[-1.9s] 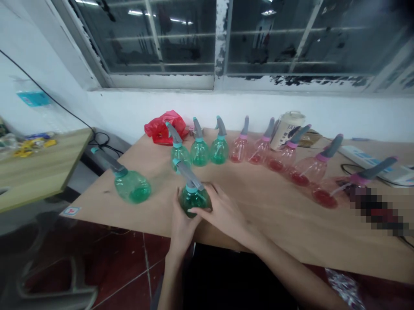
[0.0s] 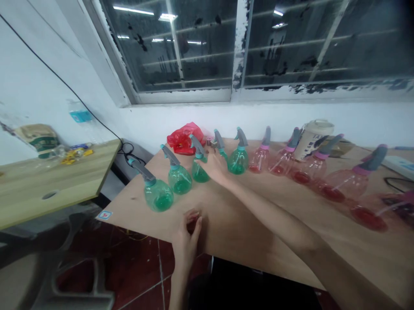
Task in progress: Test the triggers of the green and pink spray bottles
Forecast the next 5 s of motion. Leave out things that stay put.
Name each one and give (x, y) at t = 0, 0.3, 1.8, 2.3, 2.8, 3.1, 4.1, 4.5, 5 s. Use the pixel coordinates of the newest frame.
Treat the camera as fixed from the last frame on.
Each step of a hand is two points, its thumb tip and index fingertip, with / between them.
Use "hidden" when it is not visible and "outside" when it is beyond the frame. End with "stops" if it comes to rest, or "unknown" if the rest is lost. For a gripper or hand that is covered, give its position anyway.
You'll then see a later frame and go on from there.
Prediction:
green spray bottle: (201, 166) (200, 166) (279, 194) (270, 187) (271, 191) (272, 193) (274, 196) stops
left hand: (200, 218)/(195, 212) (199, 216)/(197, 213) (291, 219)/(274, 184) (281, 207)/(269, 178) (281, 210)/(271, 180) (283, 213)/(273, 184) (284, 217)/(271, 187) (284, 217)/(274, 187) (285, 216)/(276, 182)
right hand: (198, 160)/(206, 150) (194, 160)/(202, 153) (275, 195)/(278, 183) (262, 172)/(262, 160) (266, 176)/(264, 164) (267, 176)/(266, 167) (273, 179)/(271, 172) (275, 180)/(273, 175) (270, 174)/(270, 173)

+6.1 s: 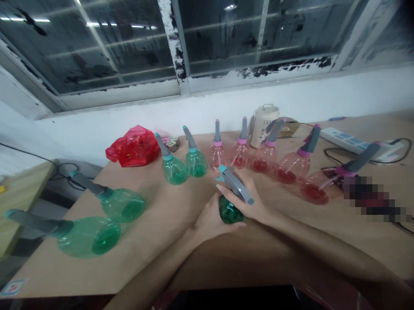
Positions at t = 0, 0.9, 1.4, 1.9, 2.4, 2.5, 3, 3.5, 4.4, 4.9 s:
right hand: (220, 187)/(219, 180) (215, 191)/(219, 186) (219, 190)/(222, 171) (219, 189)/(219, 177) (218, 190)/(220, 185) (218, 190)/(222, 188) (220, 189)/(221, 174) (220, 190)/(220, 180) (218, 189)/(217, 180) (217, 191)/(225, 176)

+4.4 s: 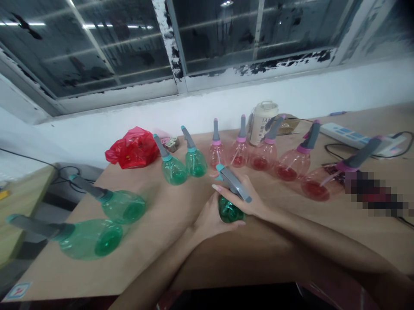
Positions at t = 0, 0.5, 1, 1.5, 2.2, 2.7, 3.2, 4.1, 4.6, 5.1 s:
green spray bottle: (230, 202) (232, 202) (204, 206) (168, 205) (153, 187) (148, 184) stops
green spray bottle: (173, 168) (173, 168) (173, 168) (173, 168) (173, 168) (173, 168) (173, 171) (216, 206) (239, 198) (224, 191)
left hand: (242, 224)/(231, 189) (243, 223)/(233, 189) (213, 224)/(201, 196) (160, 253)/(151, 230) (155, 263)/(155, 251) (155, 261)/(155, 249) (154, 260)/(154, 249) (219, 240)/(201, 204) (249, 226)/(234, 188) (235, 212)/(217, 178)
right hand: (218, 188)/(216, 180) (217, 190)/(225, 175) (196, 221)/(201, 199) (157, 213)/(168, 194) (139, 191)/(148, 172) (158, 185)/(165, 177) (161, 169)/(174, 156) (210, 214)/(220, 196) (234, 206)/(239, 185) (207, 185)/(209, 165)

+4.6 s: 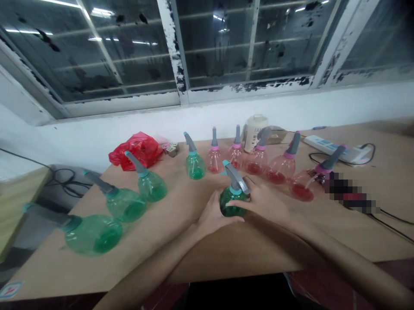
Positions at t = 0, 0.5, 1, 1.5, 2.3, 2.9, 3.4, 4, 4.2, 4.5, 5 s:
green spray bottle: (234, 197) (221, 191) (221, 193) (224, 194) (223, 194) (222, 194) (223, 195) stops
left hand: (243, 222)/(229, 188) (231, 210)/(215, 180) (231, 212)/(216, 181) (234, 214)/(219, 181) (233, 213)/(219, 182) (233, 213)/(220, 183) (234, 217)/(220, 182) (234, 216)/(222, 185) (233, 217)/(221, 185) (233, 215)/(223, 185) (235, 219)/(222, 182)
right hand: (230, 202)/(234, 185) (207, 182)/(208, 166) (214, 180)/(211, 166) (210, 180)/(216, 174) (214, 179)/(212, 168) (215, 181)/(211, 167) (214, 179)/(215, 177) (216, 180)/(215, 167) (216, 180)/(215, 169) (215, 182)/(212, 167) (214, 179)/(217, 179)

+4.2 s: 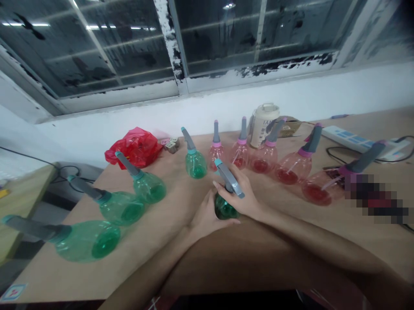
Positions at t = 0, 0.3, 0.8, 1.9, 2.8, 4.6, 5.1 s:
right hand: (217, 184)/(217, 171) (216, 186)/(213, 169) (216, 183)/(218, 183) (217, 185)/(218, 174) (218, 184)/(217, 172) (216, 197)/(221, 182) (225, 217)/(231, 188)

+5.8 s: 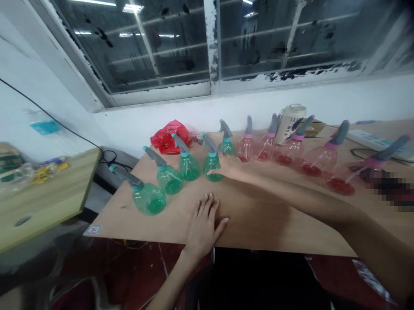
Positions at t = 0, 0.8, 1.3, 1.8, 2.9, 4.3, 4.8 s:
green spray bottle: (213, 164) (205, 157) (205, 153) stops
green spray bottle: (227, 147) (227, 147) (227, 147) (224, 150) (264, 183) (265, 174) (265, 174)
right hand: (208, 173)/(215, 157) (200, 167)/(208, 151) (212, 160)/(216, 150) (221, 146)/(229, 137) (261, 186)/(266, 173) (257, 157)/(256, 151) (258, 154)/(260, 155)

